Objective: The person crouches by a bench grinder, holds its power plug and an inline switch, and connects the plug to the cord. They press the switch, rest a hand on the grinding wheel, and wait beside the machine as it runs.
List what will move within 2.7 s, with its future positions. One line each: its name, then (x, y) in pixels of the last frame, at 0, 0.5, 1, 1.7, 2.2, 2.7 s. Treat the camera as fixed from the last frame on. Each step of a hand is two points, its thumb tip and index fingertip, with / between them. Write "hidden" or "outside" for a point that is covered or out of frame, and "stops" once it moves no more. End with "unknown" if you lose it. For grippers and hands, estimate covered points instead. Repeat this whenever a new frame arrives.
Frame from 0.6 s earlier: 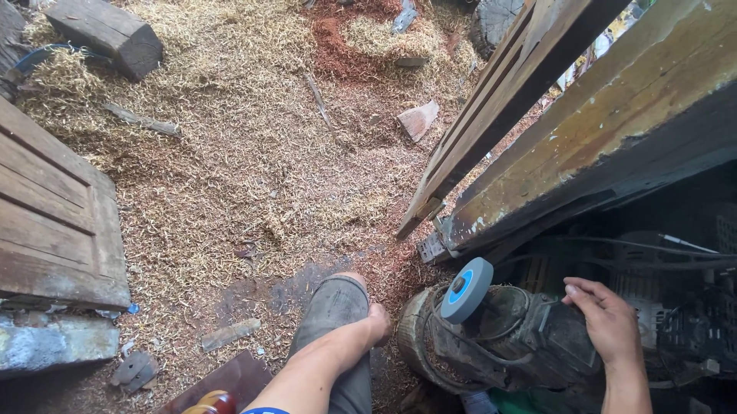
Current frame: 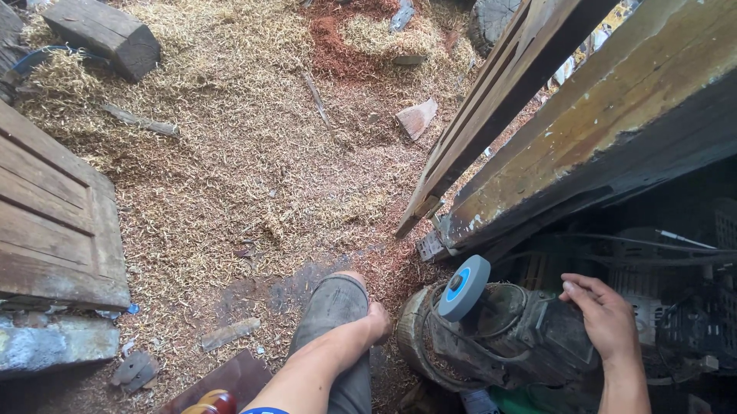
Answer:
left hand: (376, 343)/(381, 329) (374, 343)/(379, 330) (375, 343)/(380, 329) (372, 344)/(378, 329) (372, 345)/(379, 327) (386, 326)/(384, 318)

